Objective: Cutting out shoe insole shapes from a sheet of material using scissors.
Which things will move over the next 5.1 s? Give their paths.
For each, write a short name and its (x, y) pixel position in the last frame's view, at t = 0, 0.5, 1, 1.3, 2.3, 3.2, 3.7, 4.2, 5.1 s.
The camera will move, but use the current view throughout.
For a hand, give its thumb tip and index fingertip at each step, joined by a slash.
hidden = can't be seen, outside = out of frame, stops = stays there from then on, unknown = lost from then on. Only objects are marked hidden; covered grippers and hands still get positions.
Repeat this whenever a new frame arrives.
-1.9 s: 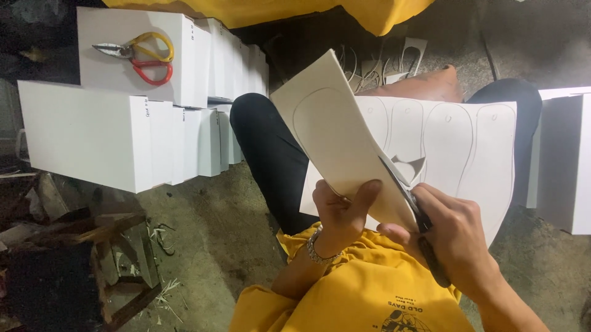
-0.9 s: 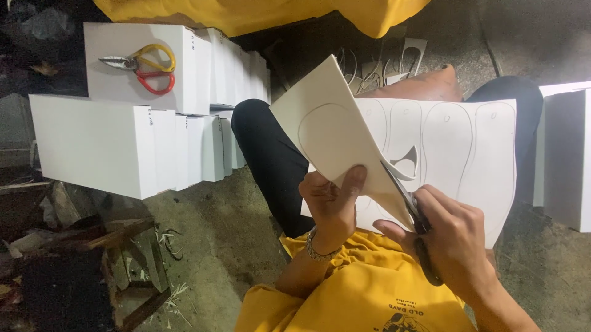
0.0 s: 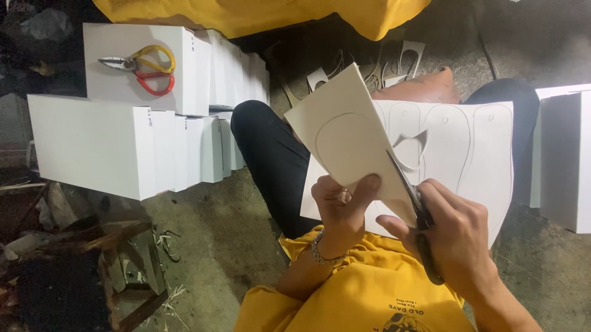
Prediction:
black-handled scissors: (420, 212) (421, 209) (421, 211) (422, 213) (425, 211) (431, 211) (436, 214) (439, 216) (445, 217)
white insole piece: (356, 148) (359, 151) (361, 154) (362, 157) (362, 168) (362, 178) (370, 184) (372, 196) (372, 207)
left hand: (379, 181)/(374, 166) (381, 187)/(374, 170) (372, 162)/(333, 183) (376, 167)/(355, 139) (382, 177)/(363, 145) (377, 189)/(371, 151) (378, 195)/(387, 162) (382, 209)/(397, 178) (389, 214)/(402, 187)
right hand: (381, 222)/(423, 216) (382, 217)/(422, 212) (383, 220)/(427, 220) (381, 222)/(426, 216) (383, 225)/(426, 213) (390, 228)/(439, 223) (398, 229)/(447, 220) (405, 236)/(436, 209) (411, 236)/(442, 202)

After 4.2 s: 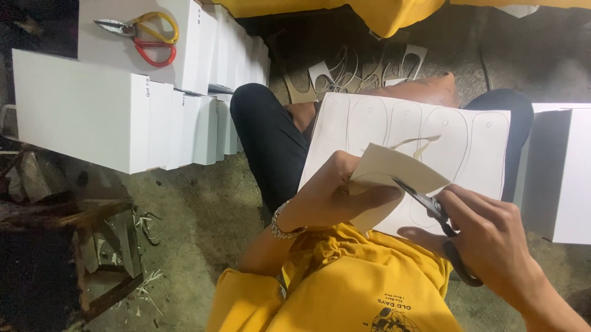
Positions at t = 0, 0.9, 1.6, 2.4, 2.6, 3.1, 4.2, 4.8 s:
black-handled scissors: (440, 214) (445, 215) (462, 208) (439, 211) (441, 214) (442, 216) (444, 209) (450, 211)
white insole piece: (382, 187) (380, 198) (331, 199) (357, 189) (346, 191) (337, 199) (331, 176) (333, 163)
left hand: (393, 200)/(407, 172) (398, 205)/(411, 181) (348, 173)/(376, 149) (410, 202)/(397, 208) (408, 209)/(395, 204) (409, 187)/(411, 183) (401, 179)/(403, 173) (399, 190)/(402, 168)
right hand: (405, 231)/(438, 207) (411, 231)/(444, 201) (412, 220)/(447, 197) (399, 233)/(427, 204) (400, 234)/(428, 206) (402, 243)/(431, 209) (400, 234)/(445, 188) (412, 241)/(459, 183)

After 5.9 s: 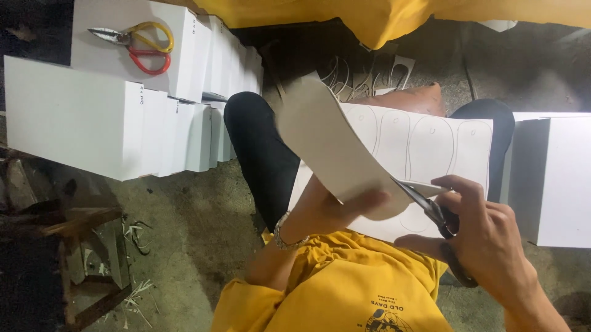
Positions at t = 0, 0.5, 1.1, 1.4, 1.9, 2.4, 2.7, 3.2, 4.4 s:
black-handled scissors: (439, 216) (435, 216) (431, 215) (442, 205) (400, 208) (402, 254) (407, 228) (398, 228) (403, 226)
white insole piece: (338, 155) (338, 159) (337, 166) (317, 146) (331, 165) (301, 153) (302, 169) (314, 169) (321, 175)
left hand: (384, 207)/(374, 165) (387, 204)/(364, 149) (375, 198)/(349, 153) (376, 196)/(366, 162) (351, 189)/(345, 159) (336, 173)/(329, 163) (310, 186)/(337, 186) (353, 201)/(320, 174) (356, 190)/(329, 170)
right hand: (403, 242)/(445, 183) (412, 229)/(446, 164) (412, 224)/(444, 168) (403, 220)/(428, 177) (380, 213)/(376, 202) (389, 247)/(376, 252) (384, 236)/(383, 219) (368, 245)/(388, 217) (374, 244)/(415, 234)

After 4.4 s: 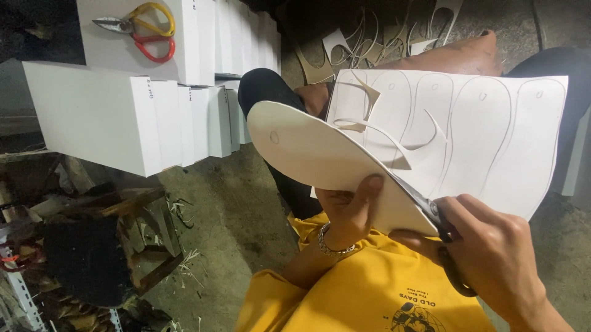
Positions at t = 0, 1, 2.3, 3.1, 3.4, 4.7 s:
black-handled scissors: (436, 219) (436, 220) (444, 219) (448, 212) (448, 212) (466, 127)
white insole piece: (337, 164) (346, 163) (359, 162) (369, 168) (370, 170) outside
left hand: (377, 181)/(347, 158) (397, 188)/(377, 155) (411, 203)/(395, 155) (416, 210)/(409, 168) (387, 190)/(381, 172) outside
right hand: (400, 240)/(450, 229) (396, 247)/(451, 231) (400, 249)/(459, 231) (405, 243)/(460, 218) (402, 243)/(468, 229) (510, 100)/(437, 97)

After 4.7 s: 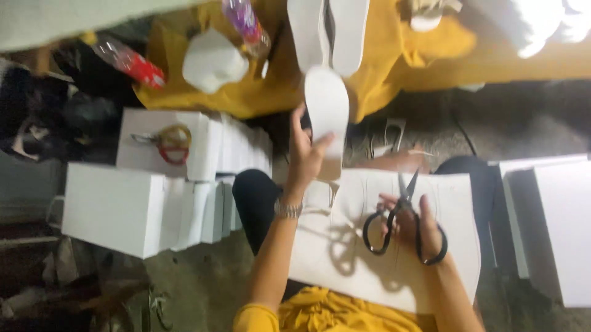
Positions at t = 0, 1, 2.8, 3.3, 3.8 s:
black-handled scissors: (404, 217) (405, 219) (429, 208) (438, 215) (440, 215)
white insole piece: (326, 120) (353, 16) hidden hidden hidden
left hand: (335, 136)/(307, 105) (370, 28)/outside unknown
right hand: (427, 197)/(381, 194) (420, 202)/(380, 202) (451, 196)/(418, 187) (459, 198)/(427, 191) (465, 199)/(425, 192)

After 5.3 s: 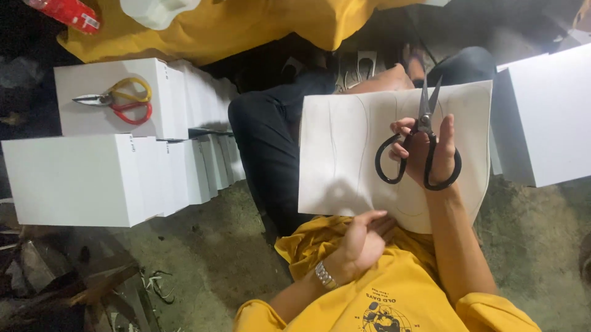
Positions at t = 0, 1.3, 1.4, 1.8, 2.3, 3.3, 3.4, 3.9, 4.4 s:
black-handled scissors: (422, 138) (445, 129) (465, 132) (433, 165) (386, 189) (377, 195) stops
white sheet with traced insole outlines: (392, 155) (392, 125) (386, 129) (288, 140) (303, 144) (308, 152) (309, 153) (313, 157) (316, 154)
left hand: (386, 212)/(398, 209) (400, 171)/(399, 177) (392, 176)/(400, 204) (311, 188)/(312, 165) (334, 179)/(328, 178) (343, 190)/(332, 184) (346, 195)/(337, 191) (349, 203)/(337, 200) (352, 201)/(339, 195)
right hand: (450, 118)/(400, 124) (457, 117)/(419, 119) (480, 120)/(436, 124) (420, 163)/(404, 170) (371, 190)/(373, 201) (358, 199)/(369, 205) (358, 197)/(368, 206) (356, 189)/(370, 203) (358, 194)/(372, 204)

